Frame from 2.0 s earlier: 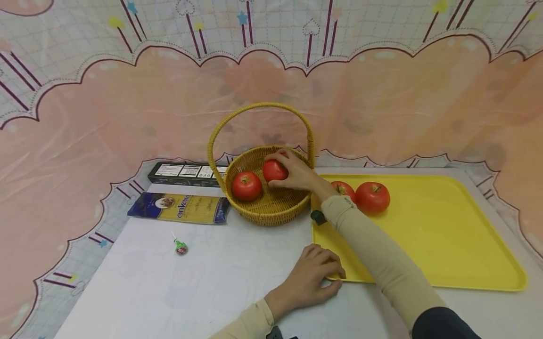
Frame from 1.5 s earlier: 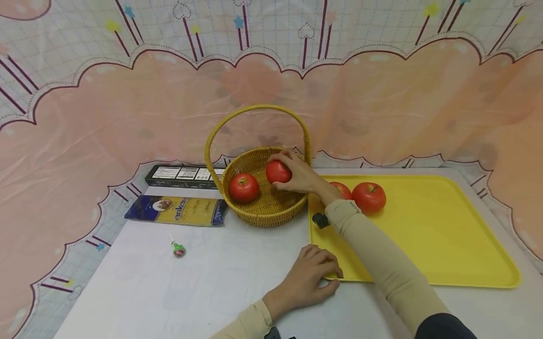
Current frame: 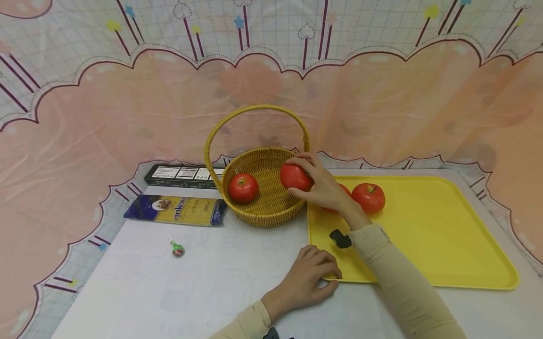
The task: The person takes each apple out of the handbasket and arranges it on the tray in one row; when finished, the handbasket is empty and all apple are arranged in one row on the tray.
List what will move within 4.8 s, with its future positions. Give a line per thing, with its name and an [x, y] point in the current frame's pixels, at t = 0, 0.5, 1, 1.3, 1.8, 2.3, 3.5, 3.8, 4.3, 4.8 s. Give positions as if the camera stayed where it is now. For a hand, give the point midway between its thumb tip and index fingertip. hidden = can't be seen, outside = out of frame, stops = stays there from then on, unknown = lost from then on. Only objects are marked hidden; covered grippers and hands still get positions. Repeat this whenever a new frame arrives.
red apple: [296, 177] [311, 177] [321, 178] [329, 180] [344, 182] [361, 182] [392, 183] [395, 184] [398, 187] [401, 189]
right hand: [282, 177] [296, 177] [308, 178] [315, 180] [329, 181] [347, 181] [377, 180] [380, 180] [385, 182] [387, 184]

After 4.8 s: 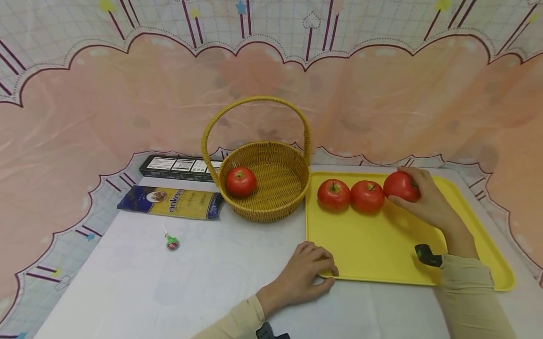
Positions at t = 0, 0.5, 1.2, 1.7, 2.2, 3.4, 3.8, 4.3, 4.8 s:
right hand: [388, 183] [387, 186] [388, 188] [386, 190] [385, 192] [385, 194] [385, 192] [379, 186] [359, 188]

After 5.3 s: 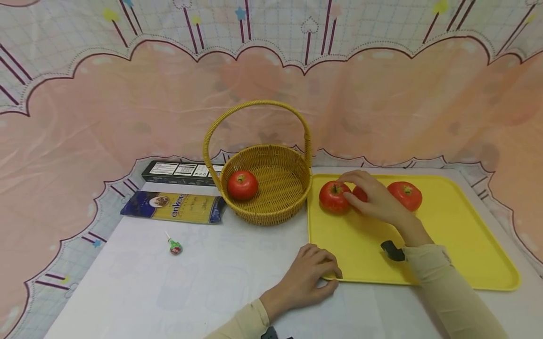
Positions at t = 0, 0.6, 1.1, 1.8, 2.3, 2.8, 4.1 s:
right hand: [336, 191] [313, 191] [294, 190] [271, 189] [258, 186] [247, 186] [237, 193]

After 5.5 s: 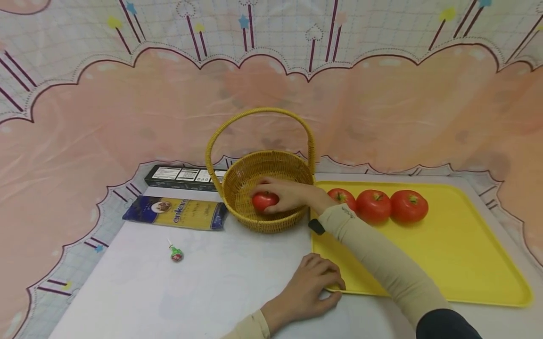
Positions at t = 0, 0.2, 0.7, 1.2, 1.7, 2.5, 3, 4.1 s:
red apple: [266, 201] [268, 199] [275, 195] [281, 192] [287, 191] [300, 191] [308, 192] [332, 192]
right hand: [252, 204] [254, 201] [260, 197] [268, 193] [274, 192] [288, 192] [298, 192] [322, 189]

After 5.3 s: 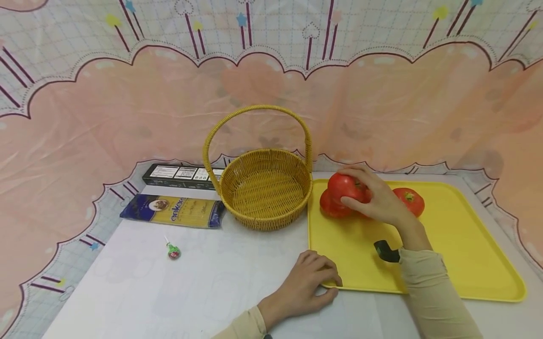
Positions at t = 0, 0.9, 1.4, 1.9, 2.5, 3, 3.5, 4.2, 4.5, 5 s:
red apple: [348, 189] [366, 183] [375, 181] [386, 180] [392, 180] [399, 181] [410, 181] [427, 182] [432, 183] [438, 187]
right hand: [334, 188] [352, 181] [361, 179] [371, 176] [377, 176] [384, 175] [396, 173] [414, 173] [419, 173] [426, 175]

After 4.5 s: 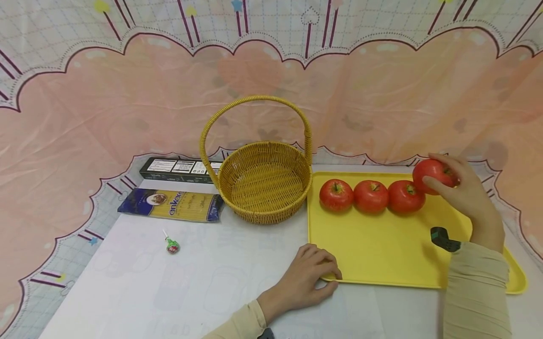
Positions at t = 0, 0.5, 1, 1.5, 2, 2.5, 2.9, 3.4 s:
red apple: [434, 176] [441, 180] [444, 184] [443, 187] [442, 189] [439, 192] [439, 193] [436, 195]
right hand: [421, 166] [428, 168] [430, 171] [430, 175] [427, 178] [424, 180] [423, 182] [419, 188]

